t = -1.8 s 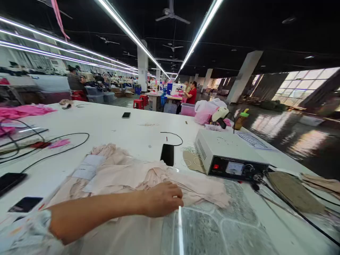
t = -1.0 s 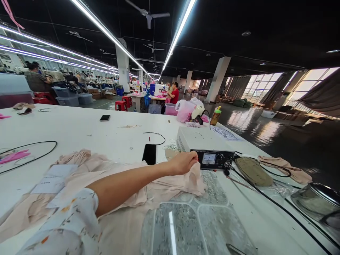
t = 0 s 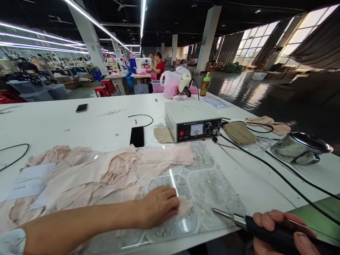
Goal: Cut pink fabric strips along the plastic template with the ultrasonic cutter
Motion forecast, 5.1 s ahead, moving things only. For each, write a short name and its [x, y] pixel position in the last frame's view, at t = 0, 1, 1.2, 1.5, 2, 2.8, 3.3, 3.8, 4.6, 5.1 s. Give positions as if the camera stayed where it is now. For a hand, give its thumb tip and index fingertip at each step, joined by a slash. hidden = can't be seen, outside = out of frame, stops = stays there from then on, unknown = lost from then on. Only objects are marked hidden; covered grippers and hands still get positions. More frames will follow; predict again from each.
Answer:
black handheld ultrasonic cutter: [276, 235] [274, 235] [273, 234] [267, 233] [267, 240] [260, 247] [272, 240] [263, 225] [273, 231] [279, 234]
pale pink fabric strip: [162, 211] [152, 196] [169, 205] [168, 217] [164, 210] [163, 212] [166, 208] [166, 221] [166, 213] [166, 213]
left hand: [177, 213]/[175, 213] [167, 176]/[168, 180] [178, 209]/[178, 206] [183, 208]/[185, 199] [182, 200]/[185, 201] [180, 200]/[182, 207] [180, 191]/[196, 190] [184, 210]/[192, 202] [195, 198]/[199, 197] [194, 200]/[203, 190]

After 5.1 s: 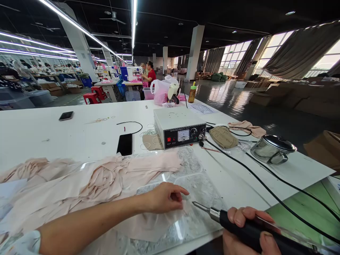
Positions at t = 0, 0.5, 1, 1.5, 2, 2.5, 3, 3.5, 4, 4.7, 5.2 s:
black handheld ultrasonic cutter: [252, 234] [242, 232] [250, 234] [247, 225] [254, 230] [254, 225] [254, 226] [251, 224] [251, 224] [248, 220] [243, 213]
pale pink fabric strip: [149, 225] [149, 224] [147, 224] [153, 233] [151, 227] [153, 225] [152, 225] [152, 226] [151, 227] stops
left hand: [180, 208]/[189, 197] [177, 203]/[192, 188] [178, 203]/[198, 199] [177, 222]/[186, 216] [182, 214]/[193, 207] [183, 215]/[194, 210] stops
right hand: [259, 226]/[256, 216] [249, 226]/[242, 216] [259, 228]/[258, 217] [252, 221]/[248, 209] [268, 228]/[264, 217] [264, 223]/[261, 213] [265, 224]/[263, 213] [261, 222]/[259, 212] [263, 222]/[259, 213] [255, 217]/[260, 214] [246, 206]/[248, 207]

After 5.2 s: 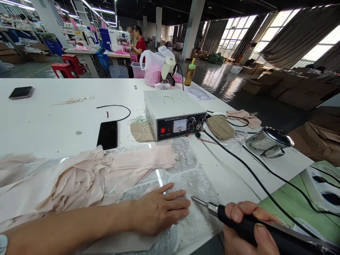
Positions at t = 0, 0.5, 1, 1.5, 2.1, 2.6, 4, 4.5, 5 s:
black handheld ultrasonic cutter: [252, 229] [260, 237] [257, 235] [255, 233] [254, 231] [243, 229] [250, 239] [259, 239] [273, 247]
pale pink fabric strip: [139, 241] [139, 240] [134, 240] [131, 244] [131, 244] [130, 245] [131, 245] [134, 241] [131, 230]
left hand: [178, 222]/[188, 214] [178, 222]/[189, 214] [171, 221]/[181, 217] [167, 225]/[179, 219] [166, 223]/[179, 215] [167, 224]/[179, 217] [166, 222]/[178, 216] [170, 223]/[180, 214] [166, 221]/[178, 212]
right hand: [258, 223]/[258, 222] [265, 231]/[265, 225] [257, 225]/[259, 221] [257, 227]/[262, 222] [258, 224]/[259, 219] [245, 220]/[245, 215] [253, 226]/[252, 224] [248, 220]/[252, 218] [250, 220]/[252, 219]

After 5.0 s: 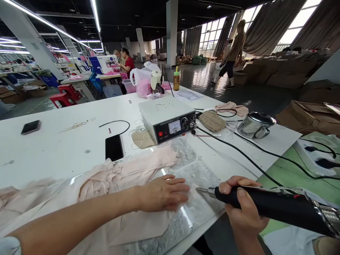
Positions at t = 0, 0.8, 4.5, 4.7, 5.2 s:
black handheld ultrasonic cutter: [258, 203] [247, 199] [261, 224] [275, 225] [242, 195]
pale pink fabric strip: [149, 223] [150, 220] [158, 216] [172, 223] [176, 223]
left hand: [177, 210]/[186, 201] [182, 212]/[192, 205] outside/[191, 238] [171, 243]/[179, 216] [169, 204]/[173, 195]
right hand: [238, 187]/[241, 187] [241, 190]/[243, 188] [257, 214]/[258, 209] [269, 216]/[270, 208] [234, 186]/[236, 184]

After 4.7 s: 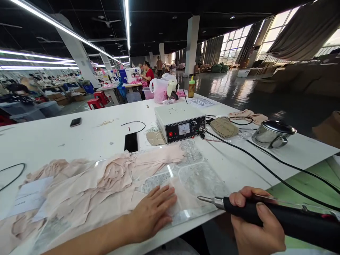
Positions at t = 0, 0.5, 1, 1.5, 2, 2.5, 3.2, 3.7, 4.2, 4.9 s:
black handheld ultrasonic cutter: [263, 214] [237, 188] [232, 185] [232, 192] [235, 192] [233, 187] [228, 180] [225, 180] [224, 178] [219, 177]
pale pink fabric strip: [173, 205] [176, 207] [176, 210] [176, 208] [178, 212] [179, 211] [180, 205] [181, 204] stops
left hand: [170, 220]/[179, 201] [172, 191]/[176, 184] [180, 190]/[184, 191] [177, 184]/[180, 185] [178, 203]/[182, 198] stops
right hand: [258, 205]/[261, 201] [230, 179]/[234, 179] [230, 179]/[230, 175] [231, 184]/[228, 180] [238, 184]/[234, 180] [231, 180]/[228, 176] [220, 175]/[216, 170] [220, 174]/[217, 170] [223, 172]/[222, 170] [218, 171]/[218, 170]

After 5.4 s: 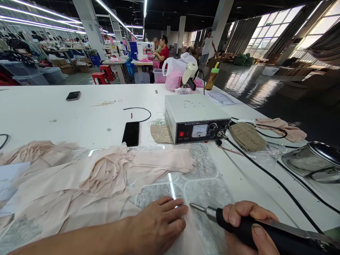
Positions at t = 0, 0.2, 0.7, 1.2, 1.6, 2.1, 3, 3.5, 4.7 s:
black handheld ultrasonic cutter: [254, 229] [253, 228] [259, 233] outside outside outside [280, 242] [278, 239] [274, 236]
pale pink fabric strip: [186, 241] [186, 241] [187, 242] [191, 247] [192, 246] [192, 249] [194, 243] stops
left hand: [181, 234]/[183, 229] [181, 233]/[182, 229] [180, 233]/[184, 227] [182, 237]/[191, 217] [182, 243]/[194, 221] [185, 247]/[196, 222] [186, 252]/[197, 224] stops
right hand: [255, 219]/[254, 220] [253, 218]/[252, 217] [259, 222]/[258, 219] [280, 248]/[271, 239] [282, 253]/[273, 243] [279, 251]/[271, 243] [259, 221]/[255, 213] [257, 219]/[256, 213] [251, 215]/[251, 210]

